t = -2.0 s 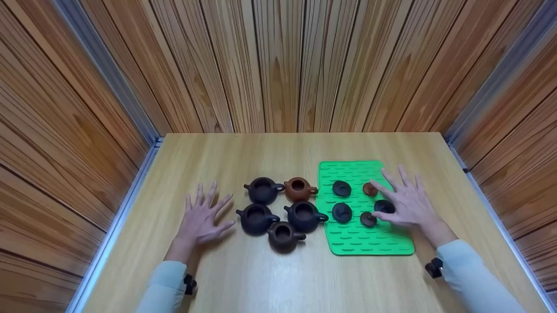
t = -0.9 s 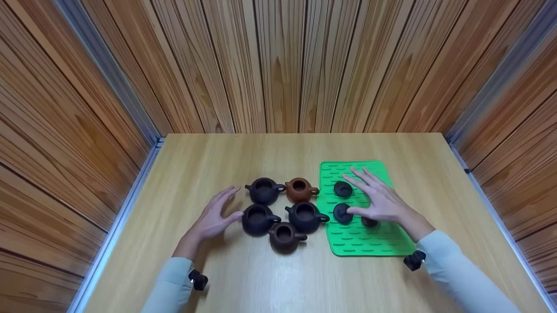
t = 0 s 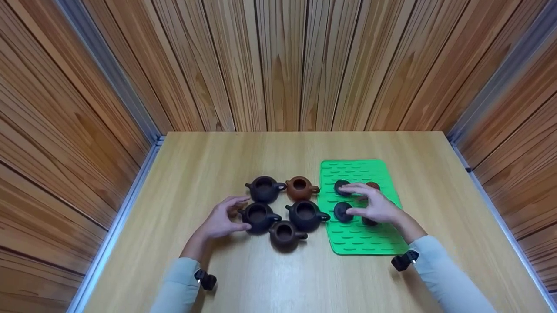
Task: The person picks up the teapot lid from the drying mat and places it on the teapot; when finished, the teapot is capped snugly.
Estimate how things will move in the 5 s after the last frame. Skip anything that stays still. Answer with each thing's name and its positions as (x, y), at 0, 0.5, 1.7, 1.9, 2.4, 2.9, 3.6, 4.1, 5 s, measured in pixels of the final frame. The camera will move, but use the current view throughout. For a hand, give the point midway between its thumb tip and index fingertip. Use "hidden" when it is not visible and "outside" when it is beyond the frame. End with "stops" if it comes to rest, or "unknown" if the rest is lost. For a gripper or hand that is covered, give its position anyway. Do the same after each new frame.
dark round teapot lid: (344, 212) (344, 212) (344, 212) (344, 212) (343, 212) (341, 210) (335, 203) (320, 199) (294, 199)
right hand: (347, 201) (348, 205) (348, 211) (348, 212) (347, 211) (344, 209) (337, 204) (325, 199) (298, 198)

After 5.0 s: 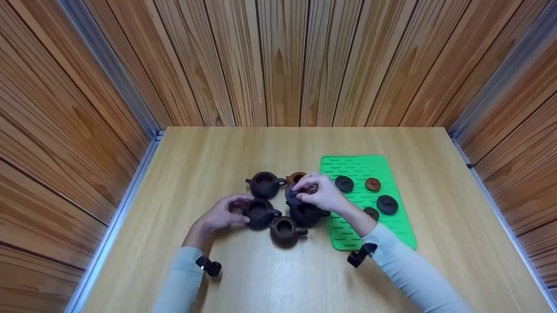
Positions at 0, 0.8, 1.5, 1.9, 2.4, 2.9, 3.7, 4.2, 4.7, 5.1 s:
dark round teapot lid: (295, 195) (268, 198) (260, 201) (257, 205) stops
left hand: (255, 210) (256, 209) (256, 209) (255, 209) (256, 210) (255, 209) (256, 209) (248, 193) (253, 180) (260, 179)
right hand: (299, 194) (273, 197) (264, 200) (262, 205) (261, 207) (261, 208) (263, 208) (264, 209) (267, 214) (269, 215)

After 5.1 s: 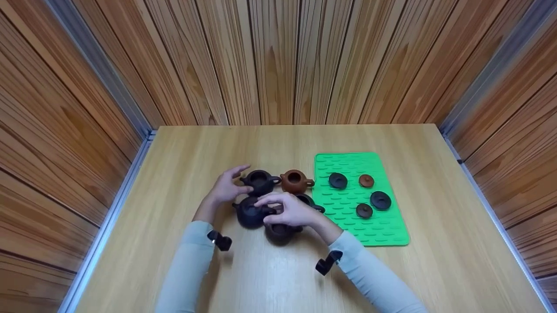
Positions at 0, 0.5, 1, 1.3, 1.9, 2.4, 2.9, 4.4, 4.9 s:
right hand: (264, 214) (265, 212) (271, 208) (281, 202) (299, 190) (315, 183) (331, 178) (340, 181) (339, 184)

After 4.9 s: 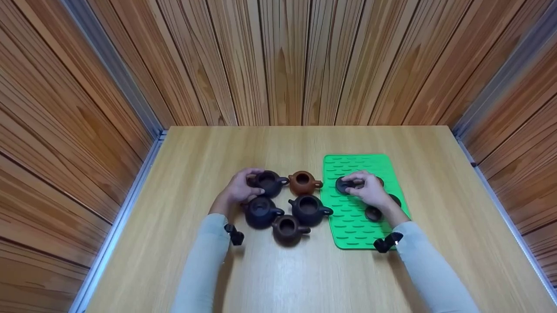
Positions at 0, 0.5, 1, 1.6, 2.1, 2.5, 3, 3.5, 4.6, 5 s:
dark round teapot lid: (344, 185) (343, 187) (343, 187) (343, 181) (339, 178) (333, 176) (322, 174) (308, 172) (276, 172) (272, 170)
right hand: (348, 186) (348, 186) (347, 187) (348, 181) (344, 178) (338, 177) (328, 175) (314, 172) (281, 173) (277, 170)

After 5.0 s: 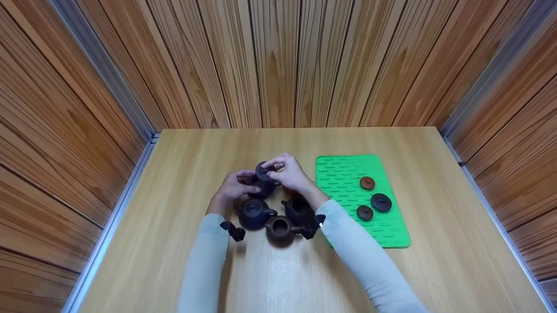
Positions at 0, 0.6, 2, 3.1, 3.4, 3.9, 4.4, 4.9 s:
dark round teapot lid: (265, 171) (262, 172) (259, 180) stops

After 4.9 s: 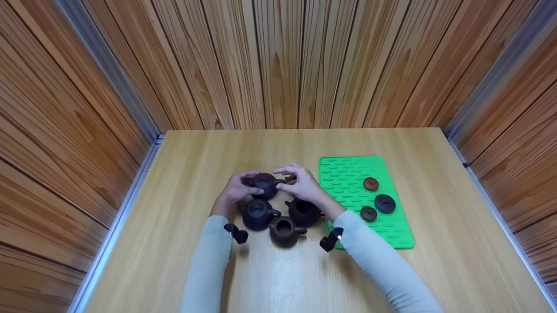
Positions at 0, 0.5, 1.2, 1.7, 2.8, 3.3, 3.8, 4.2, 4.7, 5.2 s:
left hand: (265, 182) (265, 182) (269, 170) (286, 171) (302, 181) stops
right hand: (280, 180) (291, 178) (309, 174) (325, 171) (363, 168) (371, 171) (375, 175) (372, 178) stops

